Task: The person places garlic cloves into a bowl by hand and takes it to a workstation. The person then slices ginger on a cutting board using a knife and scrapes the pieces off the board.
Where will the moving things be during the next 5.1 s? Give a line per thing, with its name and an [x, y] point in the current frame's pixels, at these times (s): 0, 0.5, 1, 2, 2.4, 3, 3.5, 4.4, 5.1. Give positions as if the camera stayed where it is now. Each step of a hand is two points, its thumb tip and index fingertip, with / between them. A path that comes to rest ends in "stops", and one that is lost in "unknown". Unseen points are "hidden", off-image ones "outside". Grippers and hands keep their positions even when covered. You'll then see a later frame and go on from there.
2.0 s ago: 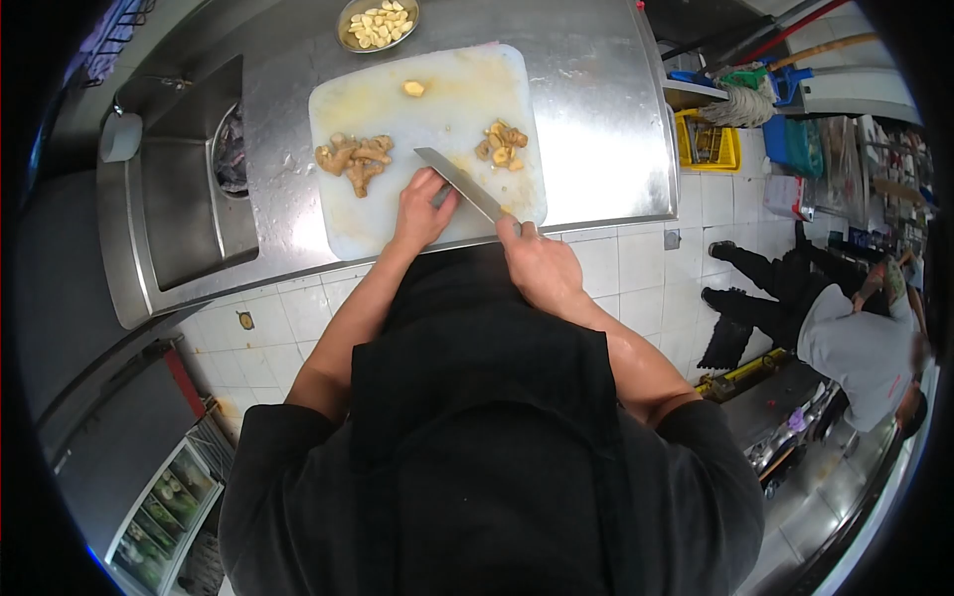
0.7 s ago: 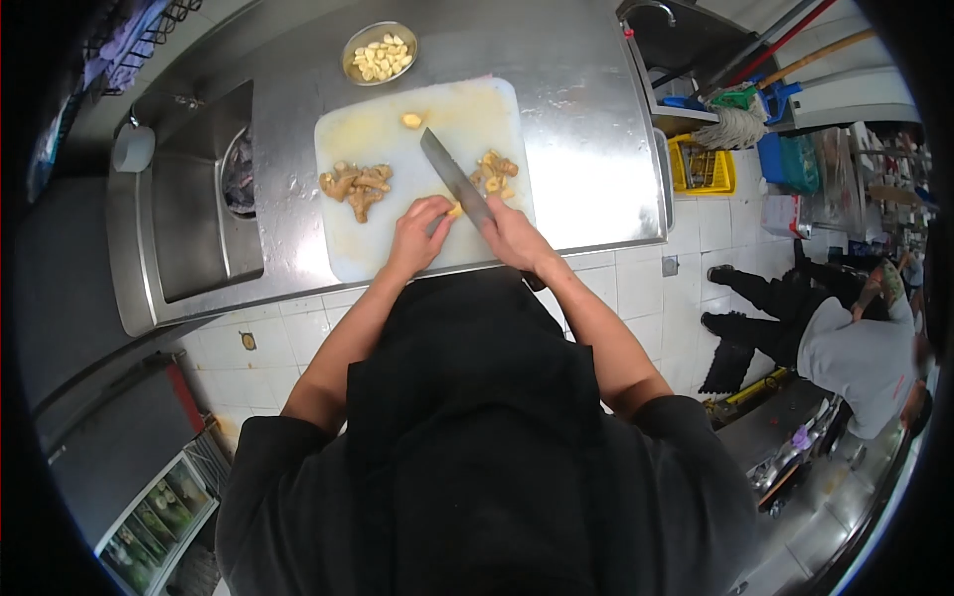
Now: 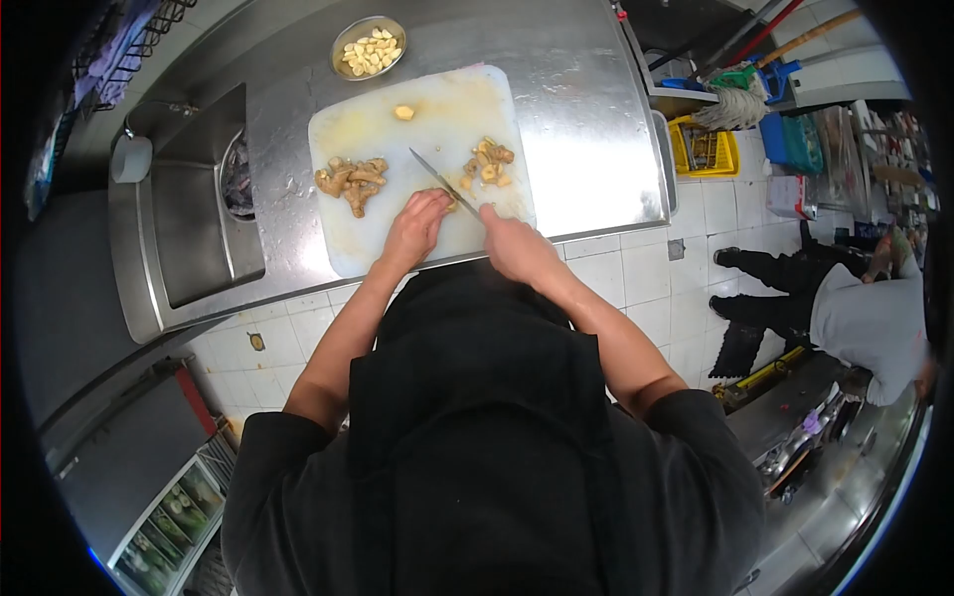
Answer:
steel cleaver with dark wooden handle: [455, 191] [456, 183] [449, 190] [446, 200] [441, 201] [442, 182] [445, 211] [457, 186] [473, 175]
small ginger piece: [449, 204] [436, 203] [437, 197] [435, 205] [434, 206] [437, 201] [434, 212] [410, 160] [384, 117]
left hand: [439, 215]/[448, 201] [430, 221]/[429, 209] [433, 204]/[433, 195] [435, 212]/[432, 202] [433, 213]/[434, 203] [439, 210]/[434, 199] [441, 216]/[435, 200] [407, 166]/[404, 160] [338, 198]/[324, 171]
right hand: [493, 237]/[492, 224] [484, 222]/[487, 213] [482, 231]/[484, 221] [494, 247]/[492, 233] [494, 242]/[491, 228] [483, 223]/[485, 214] [490, 266]/[493, 250] [485, 228]/[483, 213] [503, 221]/[505, 209]

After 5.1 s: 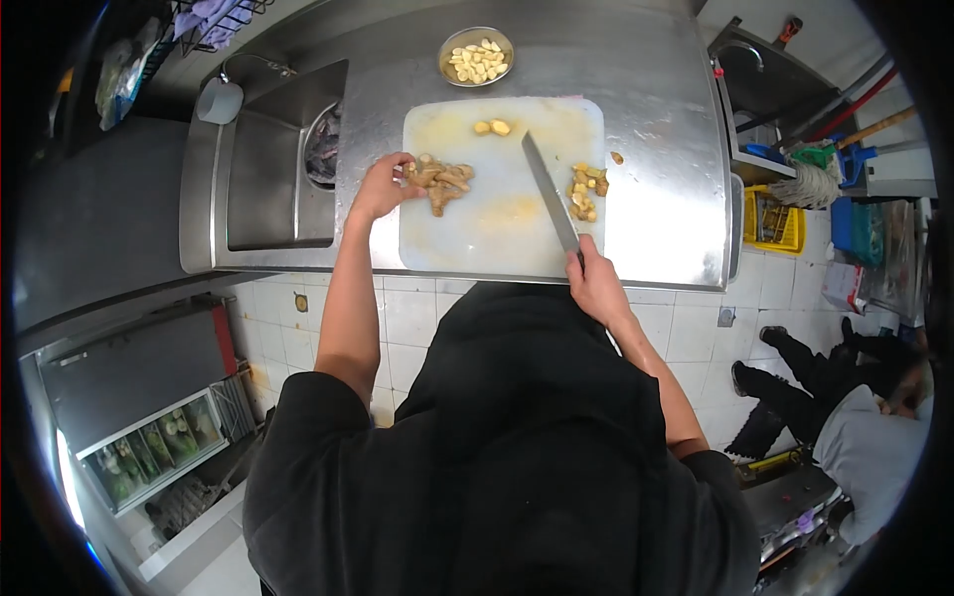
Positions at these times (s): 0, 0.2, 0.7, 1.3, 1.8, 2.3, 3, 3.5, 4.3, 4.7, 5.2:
steel cleaver with dark wooden handle: [555, 204] [553, 211] [552, 211] [539, 223] [525, 205] [531, 186] [543, 201] [541, 208] [536, 202] [540, 217] [532, 202]
large knobbly ginger piece: [416, 174] [423, 179] [524, 206] [526, 210] [527, 211] [531, 210] [520, 210] [522, 208] [521, 217] [521, 224] [520, 228]
left hand: [421, 193]/[414, 164] [422, 193]/[412, 173] [513, 187]/[512, 183] [526, 224]/[525, 204] [523, 224]/[525, 207] [526, 222]/[523, 202] [520, 218]/[523, 197] [521, 219]/[527, 196] [522, 222]/[529, 205] stops
right hand: [573, 255]/[577, 243] [565, 259]/[574, 251] [565, 258]/[577, 251] [568, 284]/[576, 276] [554, 261]/[555, 252] [559, 225]/[558, 217] [566, 253]/[572, 252] [558, 247]/[561, 245] [548, 240]/[553, 239] [556, 261]/[563, 264] [542, 242]/[548, 241]

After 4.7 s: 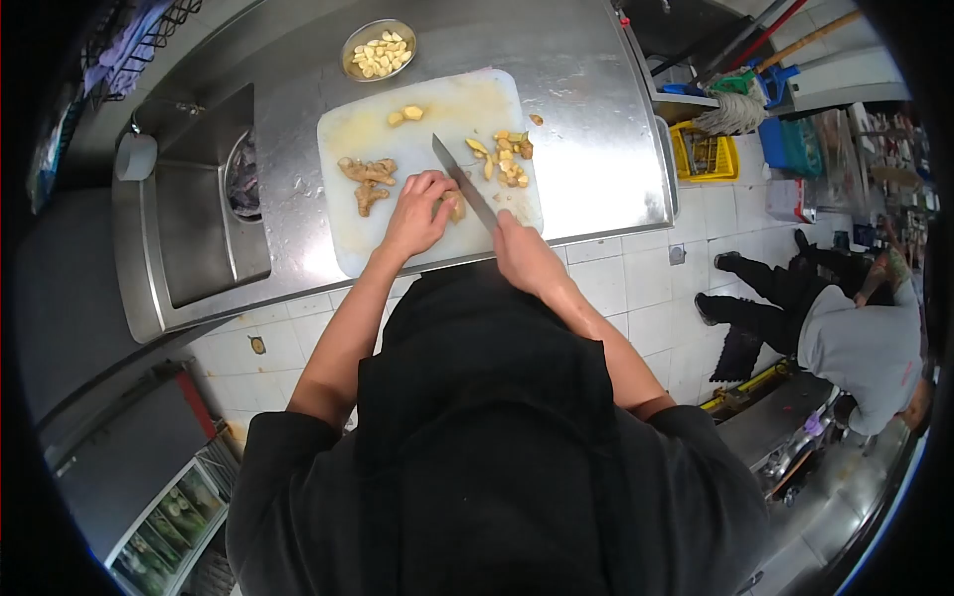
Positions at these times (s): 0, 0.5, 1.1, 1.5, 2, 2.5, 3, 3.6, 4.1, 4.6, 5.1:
steel cleaver with dark wooden handle: [471, 192] [460, 179] [496, 212] [487, 227] [474, 213] [470, 165] [467, 177] [456, 178] [457, 207] [460, 180] [469, 181]
large knobbly ginger piece: [453, 204] [453, 208] [453, 213] [454, 216] [456, 217] [443, 216] [435, 181] [453, 200] [445, 208] [453, 199] [457, 200]
left hand: [453, 201]/[454, 187] [452, 203]/[453, 190] [450, 212]/[451, 205] [452, 212]/[456, 206] [451, 217]/[458, 209] [442, 225]/[439, 206] [432, 197]/[429, 172] [454, 216]/[446, 195] [454, 216]/[447, 196] [455, 215]/[446, 193] [454, 217]/[452, 188]
right hand: [498, 232]/[505, 233] [479, 217]/[484, 215] [528, 261]/[536, 262] [514, 261]/[522, 262] [501, 243]/[508, 245] [495, 204]/[500, 203] [497, 217]/[503, 215] [490, 226]/[496, 221] [507, 256]/[506, 242] [488, 208]/[489, 199] [514, 224]/[511, 216]

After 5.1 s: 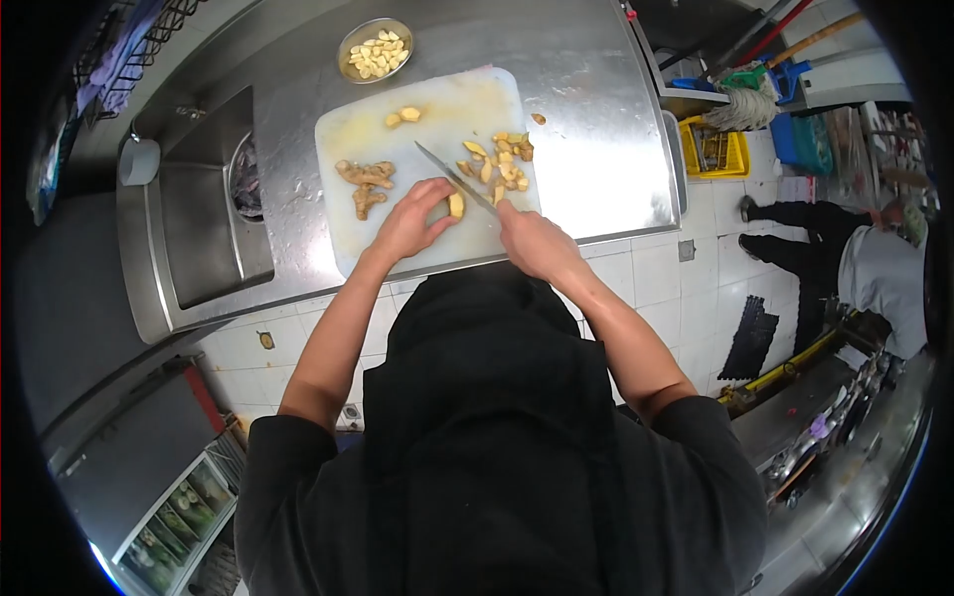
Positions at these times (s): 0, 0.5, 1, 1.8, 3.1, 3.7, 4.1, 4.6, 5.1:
steel cleaver with dark wooden handle: [467, 186] [453, 171] [465, 200] [468, 182] [463, 197] [461, 196] [464, 199] [462, 178] [462, 179]
large knobbly ginger piece: [456, 204] [455, 204] [458, 204] [462, 203] [456, 209] [455, 208] [456, 210] [458, 213] [450, 224]
left hand: [453, 221]/[451, 192] [451, 221]/[453, 191] [466, 216]/[454, 192] [467, 216]/[455, 191] [461, 225]/[450, 200] [459, 219]/[454, 202] [458, 220]/[455, 203] [459, 224]/[456, 206] [448, 235]/[442, 224]
right hand: [513, 230]/[510, 222] [482, 202]/[479, 194] [507, 256]/[511, 248] [495, 214]/[498, 207] [503, 238]/[502, 228] [502, 246]/[505, 237] [502, 251]/[507, 244] [486, 216]/[489, 209] [498, 229]/[503, 224]

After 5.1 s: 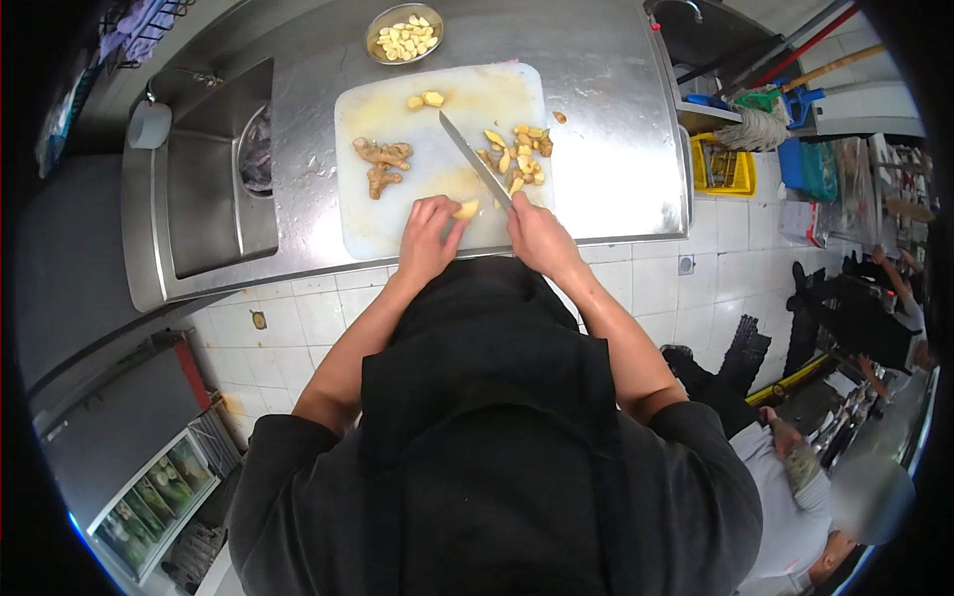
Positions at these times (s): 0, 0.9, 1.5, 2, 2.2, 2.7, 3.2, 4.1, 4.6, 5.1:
steel cleaver with dark wooden handle: [481, 167] [483, 178] [460, 190] [456, 187] [454, 181] [469, 154] [481, 169] [487, 168] [487, 178] [486, 181]
large knobbly ginger piece: [465, 210] [453, 181] [449, 193] [449, 193] [451, 188] [459, 187] [461, 188] [456, 193] stops
left hand: [462, 222]/[457, 209] [449, 198]/[437, 173] [466, 204]/[448, 177] [466, 204]/[448, 177] [467, 201]/[449, 176] [463, 203]/[449, 177] [462, 202]/[447, 184] [449, 202]/[445, 190] stops
right hand: [513, 219]/[518, 215] [514, 228]/[518, 225] [503, 249]/[503, 234] [499, 242]/[499, 230] [499, 231]/[498, 223] [507, 205]/[505, 193] [514, 217]/[515, 209] [503, 207]/[497, 210] [505, 215]/[499, 218] [503, 220]/[497, 224]

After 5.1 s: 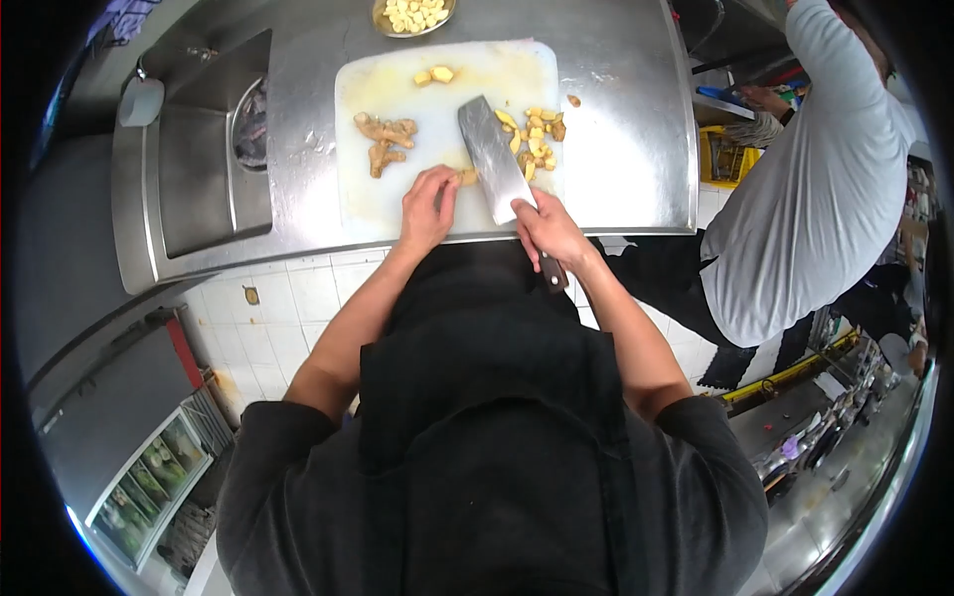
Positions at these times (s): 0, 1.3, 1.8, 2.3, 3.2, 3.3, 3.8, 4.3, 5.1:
steel cleaver with dark wooden handle: [496, 164] [489, 147] [529, 125] [508, 161] [497, 160] [497, 159] [493, 159] [507, 150] [537, 151]
large knobbly ginger piece: [465, 177] [475, 177] [485, 173] [472, 171] [470, 168] [470, 168] [470, 171] [472, 164] [466, 164]
left hand: [456, 182]/[453, 172] [472, 186]/[467, 184] [476, 185]/[481, 163] [469, 180]/[468, 167] [467, 174]/[467, 169] [467, 176]/[469, 171] [466, 177]/[468, 173] [461, 170]/[461, 164] [471, 96]/[468, 94]
right hand: [513, 206]/[506, 210] [511, 192]/[513, 197] [544, 176]/[543, 177] [524, 206]/[526, 215] [518, 203]/[522, 204] [516, 204]/[517, 207] [514, 205]/[511, 205] [517, 189]/[510, 188] [546, 221]/[555, 226]

